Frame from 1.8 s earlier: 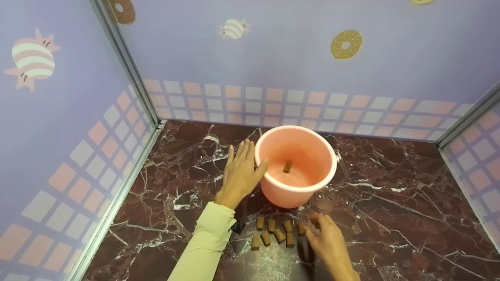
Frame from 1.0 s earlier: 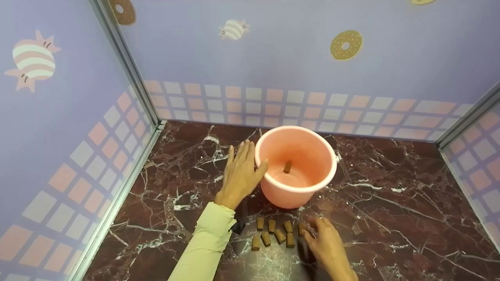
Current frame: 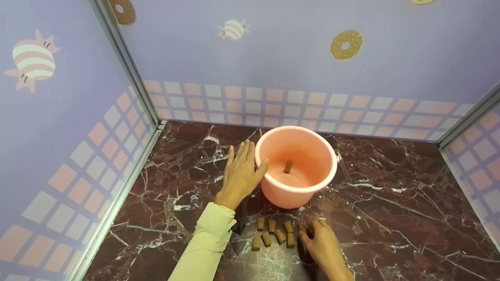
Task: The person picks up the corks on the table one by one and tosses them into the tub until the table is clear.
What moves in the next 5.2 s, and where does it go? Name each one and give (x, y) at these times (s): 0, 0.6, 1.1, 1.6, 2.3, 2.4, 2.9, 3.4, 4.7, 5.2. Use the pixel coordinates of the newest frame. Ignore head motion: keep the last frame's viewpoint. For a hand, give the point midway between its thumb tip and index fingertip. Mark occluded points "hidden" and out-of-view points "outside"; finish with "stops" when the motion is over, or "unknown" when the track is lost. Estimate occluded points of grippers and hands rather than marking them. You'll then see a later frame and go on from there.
brown cork: (302, 228) (302, 228) (302, 228) (302, 228) (303, 228) (303, 228) (306, 226) (308, 223) (320, 210) (324, 205)
right hand: (301, 227) (301, 226) (301, 225) (302, 227) (303, 227) (302, 227) (305, 224) (306, 222) (317, 207) (321, 203)

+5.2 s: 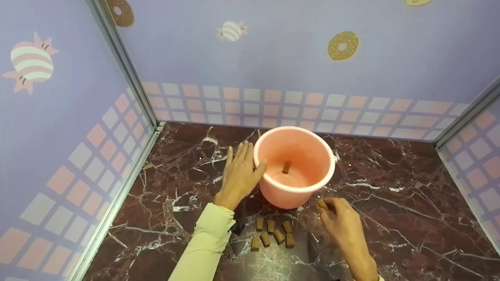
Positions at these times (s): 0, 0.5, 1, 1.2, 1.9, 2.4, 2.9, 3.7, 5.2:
brown cork: (323, 205) (326, 198) (330, 189) (331, 186) (329, 179) (323, 175) (319, 173) (315, 170) (302, 177)
right hand: (320, 203) (324, 196) (330, 187) (330, 184) (327, 176) (321, 174) (318, 172) (313, 168) (319, 174)

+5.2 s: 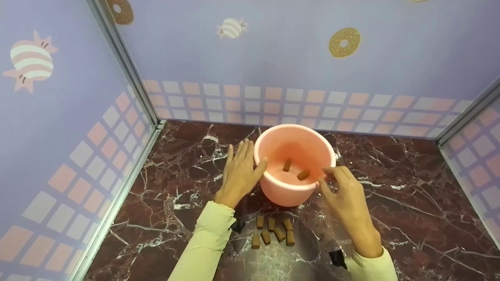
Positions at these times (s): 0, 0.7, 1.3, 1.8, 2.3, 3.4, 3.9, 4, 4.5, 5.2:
right hand: (319, 172) (321, 171) (323, 157) (320, 151) stops

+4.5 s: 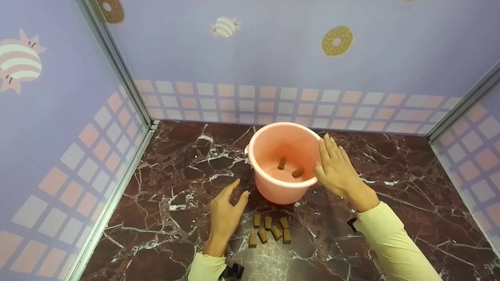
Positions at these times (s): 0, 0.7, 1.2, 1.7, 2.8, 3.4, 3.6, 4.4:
left hand: (241, 182) (238, 199) (243, 212) (246, 219) (250, 230) (248, 229) stops

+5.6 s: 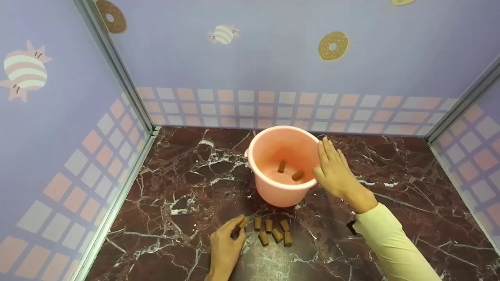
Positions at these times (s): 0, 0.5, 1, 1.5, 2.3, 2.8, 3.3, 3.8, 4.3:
brown cork: (243, 223) (243, 214) (242, 203) (244, 193) (248, 178) (253, 172) (260, 167) (264, 165) (265, 164)
left hand: (240, 219) (238, 211) (239, 201) (239, 191) (244, 176) (249, 169) (256, 165) (260, 162) (260, 161)

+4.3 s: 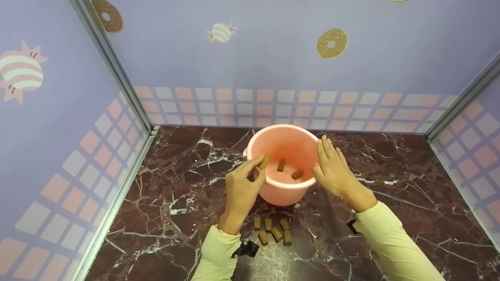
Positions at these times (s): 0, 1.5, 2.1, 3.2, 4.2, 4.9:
brown cork: (263, 163) (282, 178) stops
left hand: (259, 160) (255, 167) (248, 176) (247, 194) (252, 204) (254, 208)

